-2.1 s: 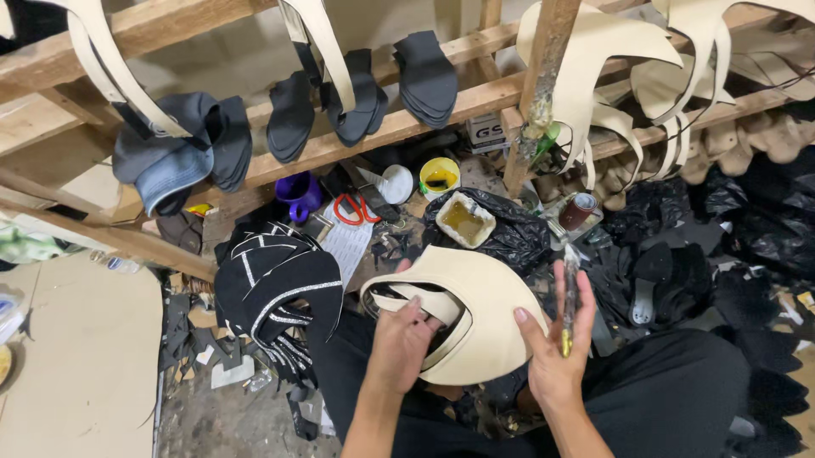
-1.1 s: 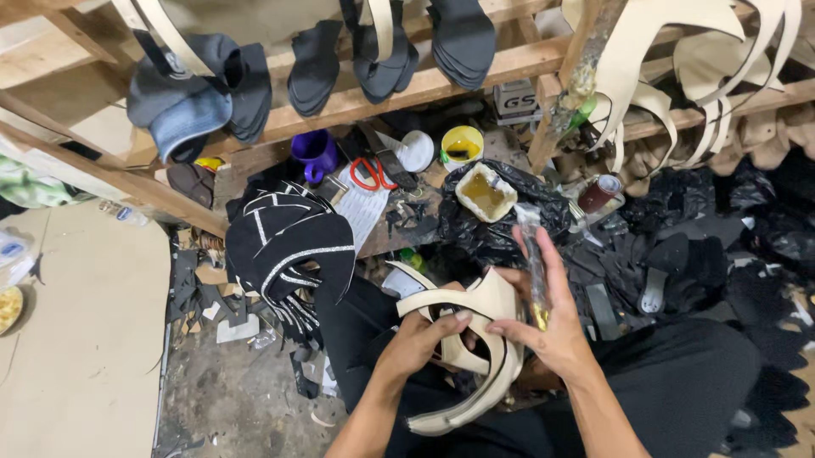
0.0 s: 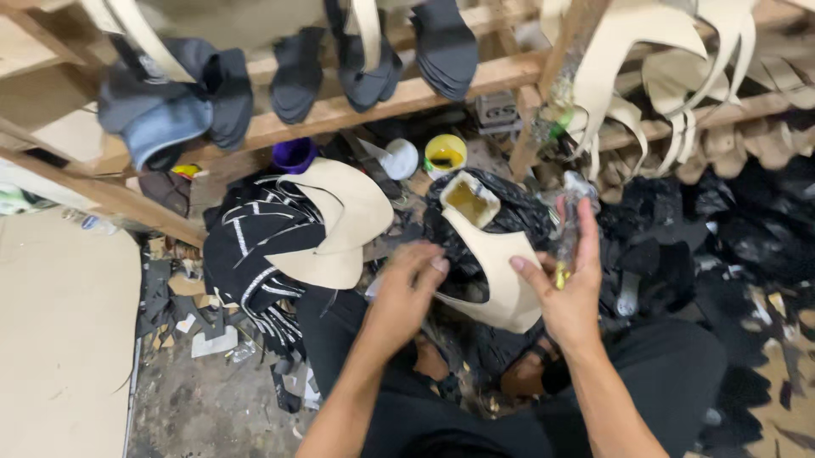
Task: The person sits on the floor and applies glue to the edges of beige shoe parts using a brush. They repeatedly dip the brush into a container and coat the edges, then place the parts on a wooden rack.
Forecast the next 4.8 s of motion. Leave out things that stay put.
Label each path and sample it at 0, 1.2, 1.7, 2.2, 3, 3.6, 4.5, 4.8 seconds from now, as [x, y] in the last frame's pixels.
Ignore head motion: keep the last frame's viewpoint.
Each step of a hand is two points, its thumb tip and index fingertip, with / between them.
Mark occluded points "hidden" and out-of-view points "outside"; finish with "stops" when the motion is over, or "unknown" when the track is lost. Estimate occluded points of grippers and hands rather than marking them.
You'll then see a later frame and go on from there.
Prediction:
glue brush with yellow-tipped handle: [568, 232] [497, 202] [529, 209] [517, 216] [556, 236] [527, 249] [531, 265] [531, 255]
beige shoe upper with strap: [507, 274] [434, 297] [443, 299] [449, 302] [442, 271] [453, 287] [443, 279] [445, 278]
left hand: [435, 270]/[433, 257] [424, 266]/[422, 247] [441, 265]/[440, 243] [448, 270]/[448, 246] [439, 264]/[432, 235] [446, 269]/[441, 239] [434, 270]/[436, 258] [439, 273]/[433, 250]
right hand: [515, 261]/[581, 197] [489, 215]/[496, 211] [500, 222]/[494, 215] [491, 227]/[489, 220] [524, 244]/[519, 236] [502, 253]/[501, 240] [507, 268]/[503, 255] [511, 265]/[508, 256]

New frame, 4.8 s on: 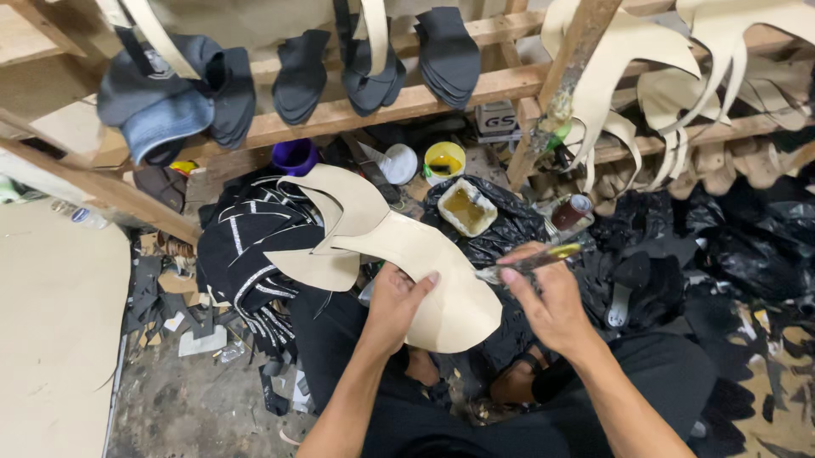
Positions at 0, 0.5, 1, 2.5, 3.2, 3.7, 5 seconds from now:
glue brush with yellow-tipped handle: [528, 262] [537, 266] [524, 278] [493, 208] [526, 238] [540, 276] [539, 259]
beige shoe upper with strap: [442, 282] [439, 280] [430, 275] [406, 260] [417, 249] [423, 235] [424, 225]
left hand: [436, 277]/[430, 255] [434, 287]/[436, 271] [422, 278]/[421, 258] [412, 282]/[417, 279] [427, 276]/[432, 273] [447, 269]/[440, 251] [455, 260]/[450, 250]
right hand: [508, 272]/[506, 263] [513, 271]/[508, 261] [508, 283]/[506, 270] [488, 221]/[496, 217] [502, 246]/[497, 238] [514, 270]/[521, 257] [513, 261]/[513, 251]

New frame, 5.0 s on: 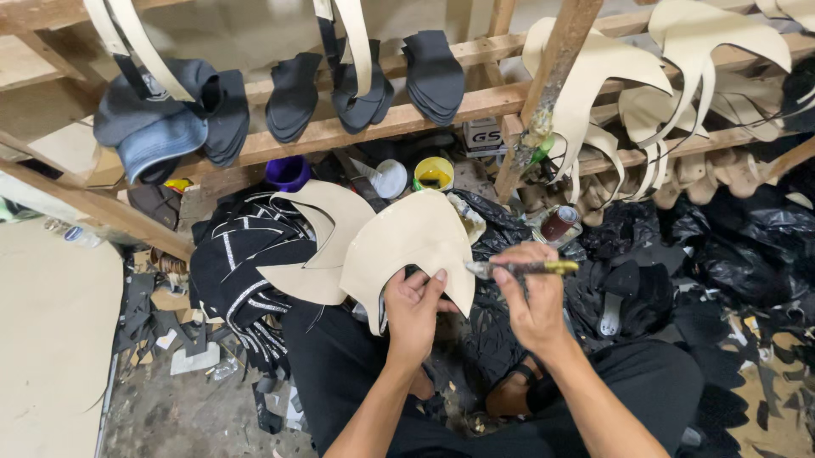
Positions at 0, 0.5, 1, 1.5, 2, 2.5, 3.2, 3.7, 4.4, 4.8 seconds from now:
glue brush with yellow-tipped handle: [522, 268] [560, 278] [553, 209] [642, 203] [568, 278] [598, 351] [582, 347] [581, 356] [551, 260] [532, 294]
beige shoe upper with strap: [411, 238] [407, 234] [489, 218] [556, 185] [495, 268] [475, 228] [462, 228] [442, 224] [495, 277] [467, 299]
left hand: [442, 271]/[438, 261] [431, 264]/[429, 251] [440, 288]/[447, 289] [476, 321]/[481, 310] [506, 279]/[518, 269] [479, 232]/[488, 229] [462, 227]/[474, 225] [447, 229]/[458, 224] [502, 308]/[506, 249] [440, 278]/[468, 293]
right hand: [497, 270]/[497, 261] [525, 272]/[521, 262] [513, 246]/[549, 187] [594, 225]/[632, 178] [570, 279]/[567, 275] [568, 328]/[569, 308] [551, 327]/[551, 309] [546, 333]/[544, 311] [507, 300]/[560, 222] [487, 344]/[545, 253]

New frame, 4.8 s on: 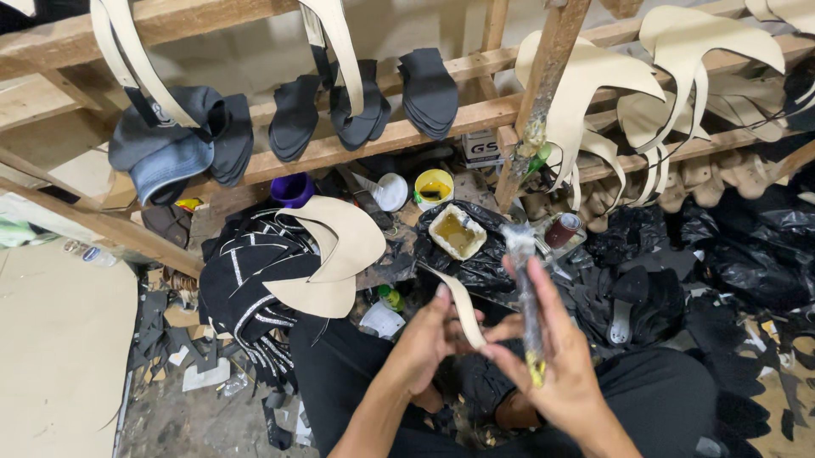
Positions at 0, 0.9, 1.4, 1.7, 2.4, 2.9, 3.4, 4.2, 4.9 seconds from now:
glue brush with yellow-tipped handle: [527, 303] [549, 326] [558, 318] [559, 318] [563, 317] [520, 322] [490, 285] [465, 301] [606, 297]
beige shoe upper with strap: [463, 309] [386, 110] outside outside [315, 14] stops
beige shoe upper with strap: [349, 235] [349, 235] [349, 235] [349, 235] [349, 235] [350, 228] [396, 261] [419, 349] [498, 305]
beige shoe upper with strap: [318, 295] [318, 295] [318, 295] [318, 295] [318, 295] [318, 295] [352, 276] [381, 291] [329, 234]
left hand: [440, 289]/[469, 303] [362, 214]/[394, 190] outside [322, 7]/outside [348, 195]/[328, 166] [356, 258]/[336, 239] [383, 298]/[375, 281] [412, 305]/[409, 285] [294, 220]/[251, 207]
right hand: [486, 353]/[538, 261] [510, 344]/[574, 285] [524, 337]/[586, 283] [524, 336]/[584, 282] [531, 333]/[580, 281] [502, 334]/[525, 286] [468, 303]/[498, 255] [435, 345]/[468, 263] [549, 329]/[619, 253]

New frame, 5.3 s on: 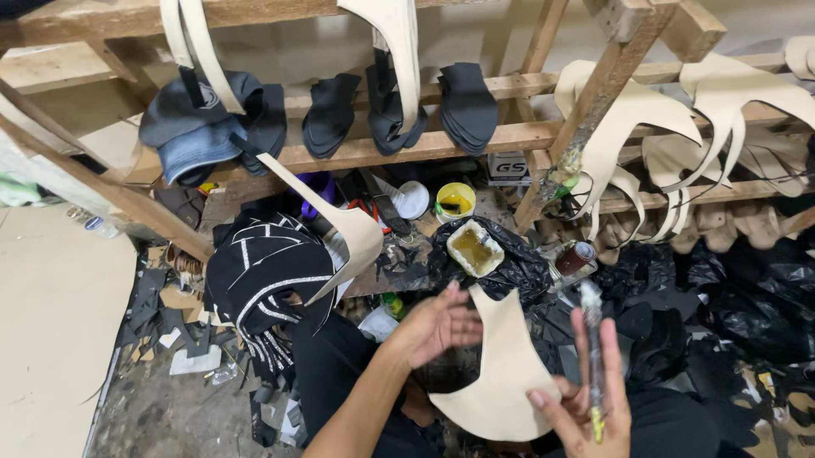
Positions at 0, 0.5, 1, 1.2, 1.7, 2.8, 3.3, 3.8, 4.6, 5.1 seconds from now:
glue brush with yellow-tipped handle: [595, 363] [590, 364] [561, 302] [614, 311] [577, 309] [558, 302] [549, 326] [562, 277] [549, 276] [528, 305]
beige shoe upper with strap: [506, 375] [487, 349] [485, 390] [483, 379] [523, 343] [482, 406] [472, 369] [476, 380] [472, 373] [489, 345]
left hand: [455, 283]/[479, 300] [476, 304]/[476, 280] [502, 349]/[502, 335] [458, 323]/[458, 314] [459, 311]/[468, 304] [498, 341]/[505, 321] [480, 319]/[487, 298] [485, 327]/[496, 303] [483, 322]/[499, 300] [436, 247]/[458, 230]
right hand: [543, 397]/[614, 326] [545, 393]/[605, 335] [518, 327]/[578, 278] [565, 324]/[632, 287] [516, 354]/[609, 282] [519, 321]/[556, 268] [531, 318]/[533, 299] [547, 276]/[539, 277] [536, 281]/[530, 275] [496, 346]/[515, 269]

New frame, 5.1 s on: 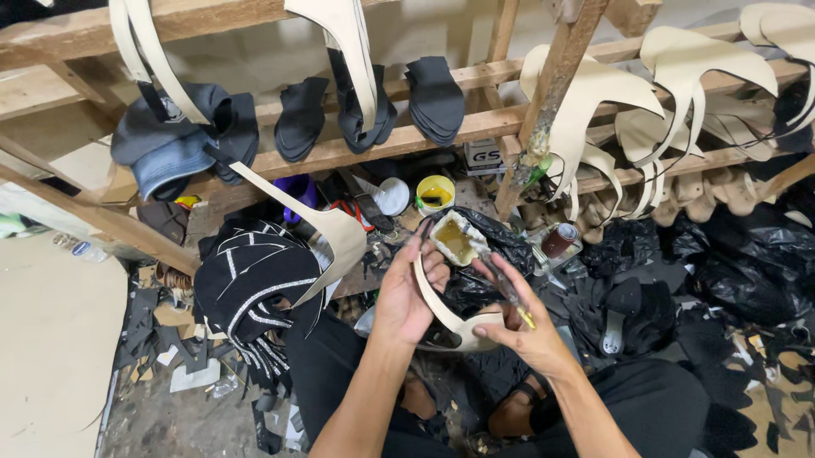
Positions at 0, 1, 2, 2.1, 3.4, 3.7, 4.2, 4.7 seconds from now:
glue brush with yellow-tipped handle: [507, 288] [467, 241] [489, 243] [489, 248] [573, 238] [707, 275] outside outside
beige shoe upper with strap: [469, 328] [453, 341] [452, 333] [451, 332] [492, 301] [587, 309] outside outside
left hand: [412, 239]/[434, 220] [439, 315]/[445, 298] [443, 301]/[442, 277] [443, 303]/[443, 277] [494, 270]/[493, 241] [598, 283]/[603, 252] outside outside
right hand: [479, 330]/[492, 254] [462, 247]/[465, 242] [483, 253]/[481, 244] [484, 253]/[485, 244] [563, 233]/[553, 240] [695, 266]/[676, 261] outside outside

